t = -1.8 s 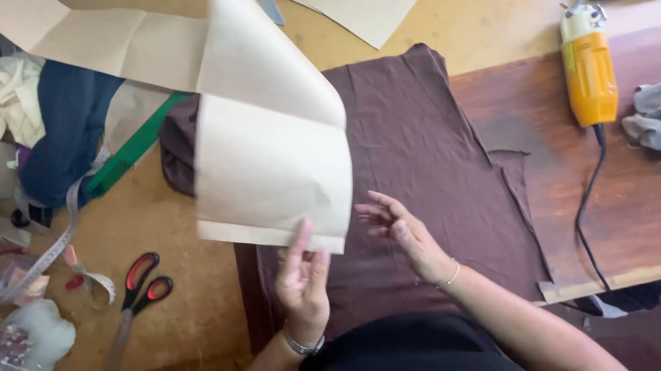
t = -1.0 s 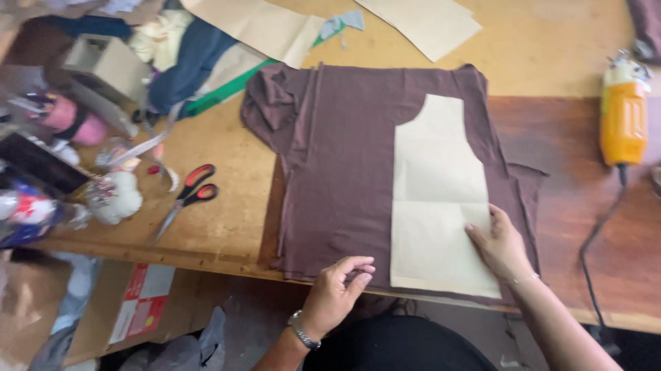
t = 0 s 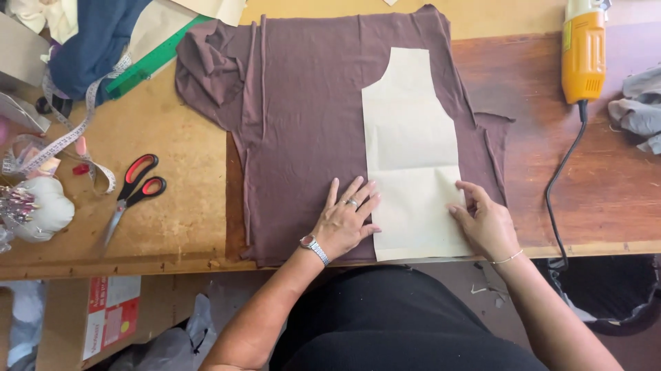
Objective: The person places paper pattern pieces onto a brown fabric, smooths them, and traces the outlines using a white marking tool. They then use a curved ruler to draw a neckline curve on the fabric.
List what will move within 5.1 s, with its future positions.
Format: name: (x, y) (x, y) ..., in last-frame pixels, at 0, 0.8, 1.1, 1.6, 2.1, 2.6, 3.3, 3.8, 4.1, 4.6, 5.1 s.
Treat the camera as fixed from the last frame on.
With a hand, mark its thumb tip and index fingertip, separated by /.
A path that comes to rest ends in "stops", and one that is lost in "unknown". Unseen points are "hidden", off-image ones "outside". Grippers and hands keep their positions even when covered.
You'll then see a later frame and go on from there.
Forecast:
paper pattern piece with shallow neckline: (212, 7) (212, 7) (212, 7) (212, 7) (212, 7) (212, 7) (212, 7) outside outside (307, 140) (310, 172)
left hand: (382, 230)/(378, 196) (386, 225)/(388, 184) (388, 231)/(389, 186) (388, 235)/(387, 190) (388, 239)/(389, 191) (402, 179)/(396, 137) (322, 25)/(315, 11) outside outside (291, 177)/(286, 145) (295, 197)/(292, 159)
right hand: (454, 210)/(459, 185) (454, 205)/(464, 182) (452, 210)/(465, 184) (454, 222)/(459, 193) (391, 197)/(395, 168) (382, 205)/(395, 160) (380, 198)/(399, 154) (376, 196)/(391, 147) (377, 201)/(393, 155) (385, 213)/(396, 165) (381, 213)/(396, 167)

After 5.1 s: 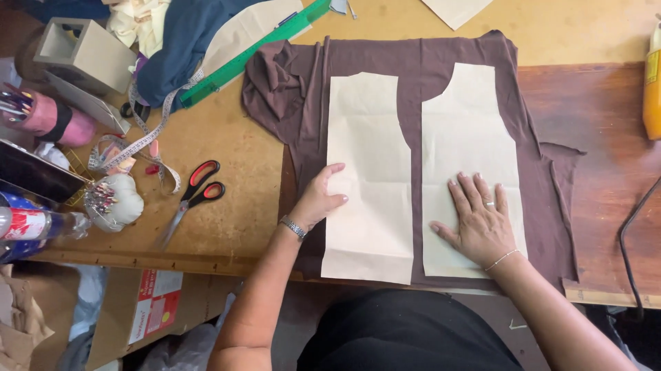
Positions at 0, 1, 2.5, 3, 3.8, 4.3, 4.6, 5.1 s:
left hand: (347, 203)/(346, 166) (394, 199)/(372, 158) (336, 139)/(333, 143) (360, 160)/(345, 140) (414, 270)/(416, 268) (413, 271)/(415, 270) (421, 284)/(417, 267) (352, 149)/(341, 140)
right hand: (432, 227)/(450, 181) (431, 227)/(450, 182) (431, 223)/(452, 180) (431, 223)/(452, 180) (430, 226)/(450, 182) (431, 226)/(450, 183) (430, 227)/(441, 186) (409, 244)/(428, 193)

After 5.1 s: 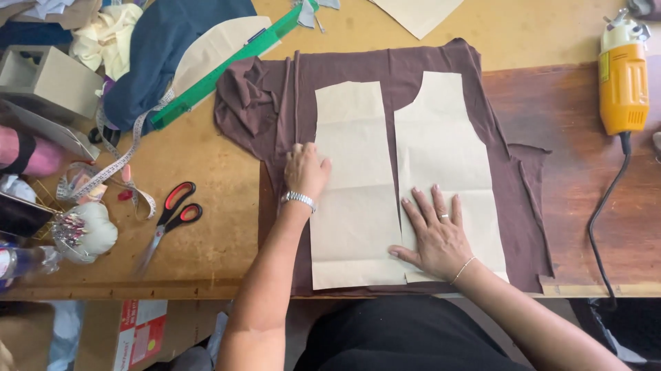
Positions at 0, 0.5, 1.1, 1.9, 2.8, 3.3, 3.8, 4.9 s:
left hand: (327, 160)/(315, 153) (326, 147)/(321, 145) (366, 182)/(364, 164) (406, 274)/(401, 225) (406, 191)/(398, 148) (409, 194)/(403, 154) (412, 190)/(405, 155) (132, 168)/(136, 164)
right hand: (389, 253)/(404, 200) (389, 255)/(403, 200) (389, 251)/(401, 199) (395, 266)/(400, 213) (395, 268)/(396, 218) (397, 266)/(391, 224) (403, 270)/(391, 231) (284, 300)/(273, 273)

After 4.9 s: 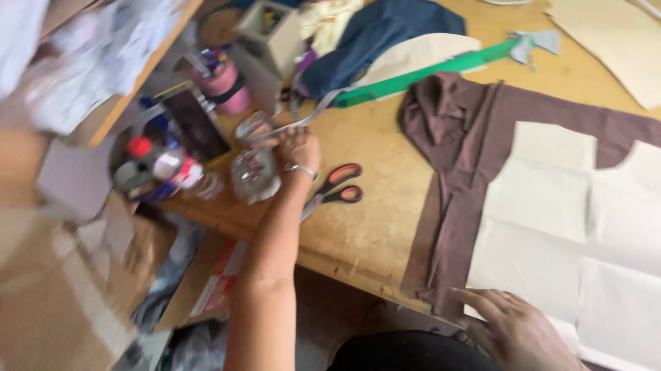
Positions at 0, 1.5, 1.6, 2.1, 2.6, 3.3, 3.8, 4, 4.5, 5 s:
orange-pink tailor's chalk: hidden (558, 364) (531, 362) (512, 347) (463, 333) outside (564, 365) (553, 360) (555, 361) outside
left hand: (306, 138)/(306, 136) (579, 337)/(616, 351) (591, 353)/(621, 354) (581, 341)/(597, 349) (571, 330)/(595, 349) (573, 330)/(603, 347) (573, 328)/(603, 346) (579, 343)/(602, 346) stops
right hand: (464, 326)/(453, 293) outside/(631, 361) (606, 366)/(604, 357) (556, 338)/(554, 330) (513, 320)/(506, 312) (584, 361)/(582, 359) (619, 360)/(612, 356) (612, 357)/(600, 353) (631, 367)/(612, 356) outside

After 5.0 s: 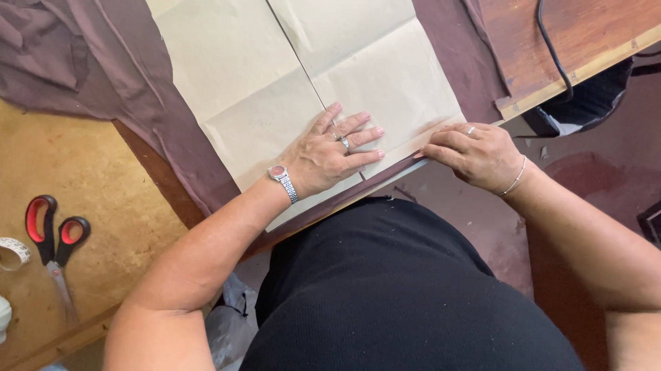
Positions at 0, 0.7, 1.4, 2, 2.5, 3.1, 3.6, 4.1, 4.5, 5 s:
orange-pink tailor's chalk: (418, 156) (415, 155) (457, 133) (380, 153) (407, 112) (477, 104) (461, 95) (428, 21) outside (401, 12)
left hand: (365, 165)/(380, 153) (366, 166)/(380, 155) (364, 166)/(379, 154) (373, 169)/(385, 157) (371, 164)/(378, 154) (432, 146)/(452, 123) (432, 145)/(460, 122) (427, 144)/(453, 122) (430, 142)/(453, 118) (429, 142)/(442, 110)
right hand: (433, 153)/(425, 150) (429, 152)/(419, 151) (475, 126)/(464, 126) (382, 152)/(383, 147) (412, 114)/(411, 107) (479, 113)/(481, 95) (464, 106)/(462, 89) (433, 33)/(428, 16) outside (408, 27)/(414, 15)

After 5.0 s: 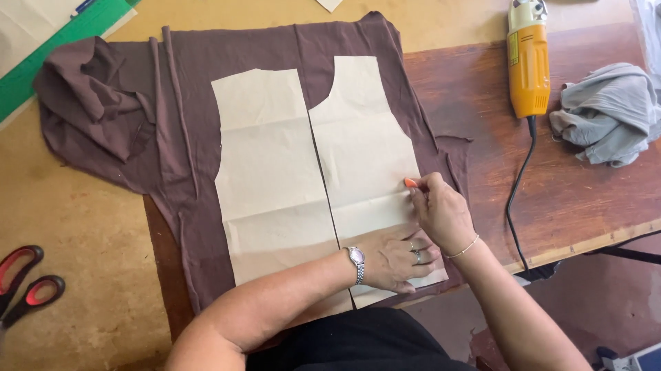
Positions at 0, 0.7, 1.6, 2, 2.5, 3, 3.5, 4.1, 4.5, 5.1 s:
orange-pink tailor's chalk: (410, 182) (404, 193) (404, 126) (388, 88) (378, 38) (372, 56) (355, 56) (318, 106) (321, 104) (325, 102)
left hand: (414, 292)/(429, 267) (406, 163)/(389, 121) (407, 170)/(382, 114) (407, 170)/(379, 113) (404, 169)/(380, 114) (404, 168)/(381, 111) (404, 168)/(381, 113) (405, 167)/(383, 122) (409, 163)/(381, 148) (404, 167)/(381, 121)
right hand: (413, 194)/(419, 187) (406, 201)/(413, 198) (409, 134)/(410, 129) (392, 98)/(395, 95) (381, 43)/(384, 42) (380, 60)/(379, 56) (366, 61)/(365, 59) (330, 97)/(327, 103) (324, 107)/(319, 109) (338, 89)/(331, 97)

